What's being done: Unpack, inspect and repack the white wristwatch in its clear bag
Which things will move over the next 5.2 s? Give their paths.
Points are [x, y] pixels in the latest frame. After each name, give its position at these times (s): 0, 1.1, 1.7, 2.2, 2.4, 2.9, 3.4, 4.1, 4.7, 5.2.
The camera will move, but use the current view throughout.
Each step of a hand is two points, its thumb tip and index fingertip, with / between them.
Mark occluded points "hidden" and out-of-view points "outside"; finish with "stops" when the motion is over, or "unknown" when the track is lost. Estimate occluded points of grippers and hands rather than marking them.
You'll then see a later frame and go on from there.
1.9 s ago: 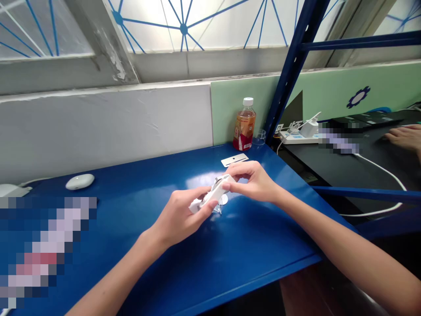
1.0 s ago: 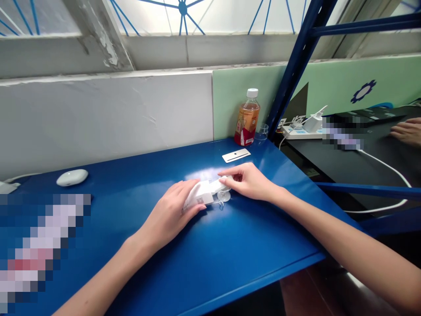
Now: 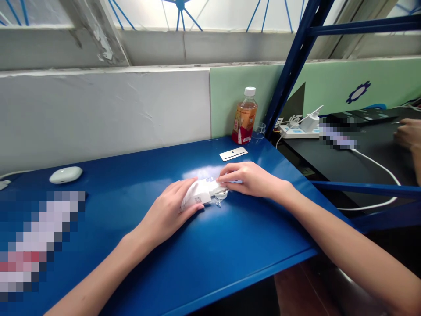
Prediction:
right hand: [222, 186]/[217, 187] [224, 191]/[222, 187] [217, 189]/[212, 186] [224, 197]/[205, 172] [224, 187]/[206, 173] [230, 175]/[217, 173] [218, 198]/[210, 191] [215, 203]/[204, 192] [213, 203]/[211, 192] [214, 203]/[208, 196]

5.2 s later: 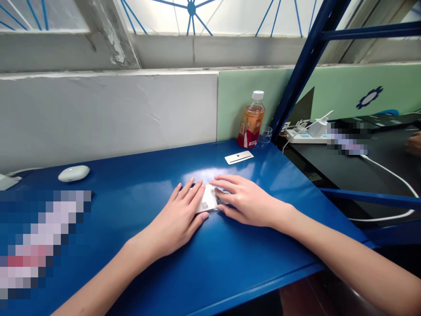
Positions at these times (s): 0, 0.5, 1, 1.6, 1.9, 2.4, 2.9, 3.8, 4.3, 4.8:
white wristwatch: hidden hidden hidden [213, 182] [219, 186] [218, 191] [216, 199] stops
clear plastic bag with white card and round tag: [208, 198] [208, 200] [210, 196] [210, 188] [215, 196] [217, 199] [217, 207] stops
left hand: [209, 214]/[209, 186] [209, 212]/[209, 187] [204, 209]/[208, 187] [193, 199]/[202, 176] [201, 198]/[202, 183] [200, 191]/[195, 180] [198, 198]/[197, 195] [212, 230]/[205, 181] [215, 231]/[208, 182] [215, 231]/[208, 183]
right hand: [220, 206]/[213, 199] [213, 212]/[211, 205] [230, 183]/[213, 180] [226, 183]/[220, 177] [224, 178]/[220, 179] [221, 179]/[219, 182] [219, 186]/[218, 181] [222, 220]/[211, 183] [222, 222]/[209, 185] [228, 224]/[214, 183]

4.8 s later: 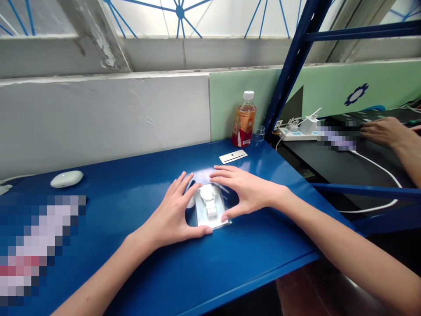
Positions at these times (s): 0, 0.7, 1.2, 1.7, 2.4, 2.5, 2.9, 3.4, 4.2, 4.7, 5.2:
clear plastic bag with white card and round tag: [211, 207] [210, 211] [209, 208] [209, 205] [199, 200] [199, 199] [200, 199] [200, 199] [201, 203] stops
left hand: [210, 230]/[203, 183] [211, 233]/[205, 185] [210, 231]/[203, 181] [208, 228]/[198, 182] [187, 205]/[184, 184] [195, 218]/[192, 187] [192, 217]/[191, 189] [196, 219]/[197, 190] [187, 198]/[195, 193] [198, 215]/[196, 185] [196, 216]/[195, 187]
right hand: [223, 223]/[209, 183] [223, 230]/[206, 188] [223, 227]/[206, 182] [222, 224]/[208, 182] [218, 197]/[212, 183] [219, 200]/[206, 177] [219, 214]/[210, 185] [218, 211]/[210, 187] [214, 192]/[212, 185] [214, 189]/[214, 187] [217, 209]/[210, 187]

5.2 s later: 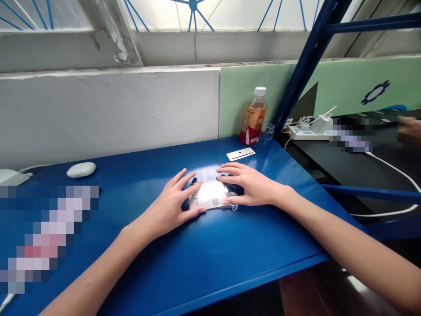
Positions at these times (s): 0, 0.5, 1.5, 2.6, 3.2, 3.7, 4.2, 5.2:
clear plastic bag with white card and round tag: [210, 196] [209, 197] [209, 195] [210, 194] [207, 194] [205, 192] [206, 191] [203, 183]
left hand: [203, 211]/[202, 183] [201, 215]/[199, 182] [212, 207]/[210, 183] [210, 203]/[209, 184] [204, 205]/[202, 183] [208, 205]/[203, 183] [208, 204]/[203, 180] [202, 195]/[197, 173]
right hand: [224, 204]/[217, 183] [225, 207]/[218, 183] [226, 191]/[217, 185] [225, 192]/[216, 191] [226, 187]/[224, 187] [223, 194]/[216, 187] [225, 191]/[220, 187] [231, 175]/[223, 168]

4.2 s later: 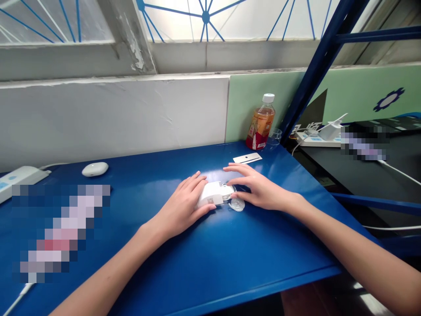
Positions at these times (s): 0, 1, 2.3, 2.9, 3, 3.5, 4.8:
white wristwatch: hidden [229, 178] [221, 168] [218, 174] [218, 172] [220, 172] [224, 173]
clear plastic bag with white card and round tag: [213, 194] [210, 186] [196, 199] stops
left hand: [214, 207]/[210, 183] [209, 198]/[205, 176] [232, 181]/[243, 188] [229, 191]/[240, 200] [229, 189]/[239, 201] [227, 186]/[239, 204] [229, 185]/[240, 204]
right hand: [232, 195]/[227, 190] [239, 179]/[230, 171] [215, 138]/[204, 152] [215, 156]/[196, 154] [219, 149]/[196, 149] [216, 156]/[194, 162] [216, 162]/[200, 160]

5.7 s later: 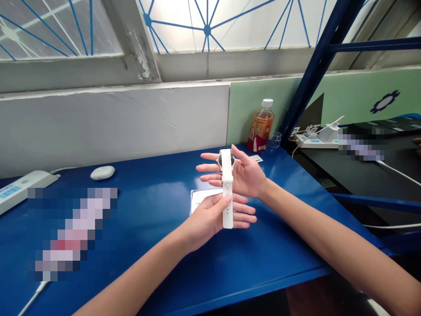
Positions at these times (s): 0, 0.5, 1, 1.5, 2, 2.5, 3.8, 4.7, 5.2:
white wristwatch: [227, 178] [233, 158] [223, 177] [224, 180] [227, 180] [229, 183] [231, 184] [231, 180] [212, 169]
left hand: [236, 194]/[248, 204] [211, 175]/[229, 179] [241, 194]/[243, 196] [238, 191]/[240, 201] [238, 192]/[243, 203] [242, 196]/[249, 207] [244, 198]/[250, 205] [238, 193]/[244, 204] [218, 182]/[222, 188]
right hand: [229, 149]/[202, 157] [237, 141]/[234, 150] [228, 150]/[207, 168] [233, 143]/[204, 161] [232, 150]/[205, 162] [224, 167]/[207, 164] [234, 156]/[210, 165] [237, 155]/[211, 164] [241, 150]/[217, 154]

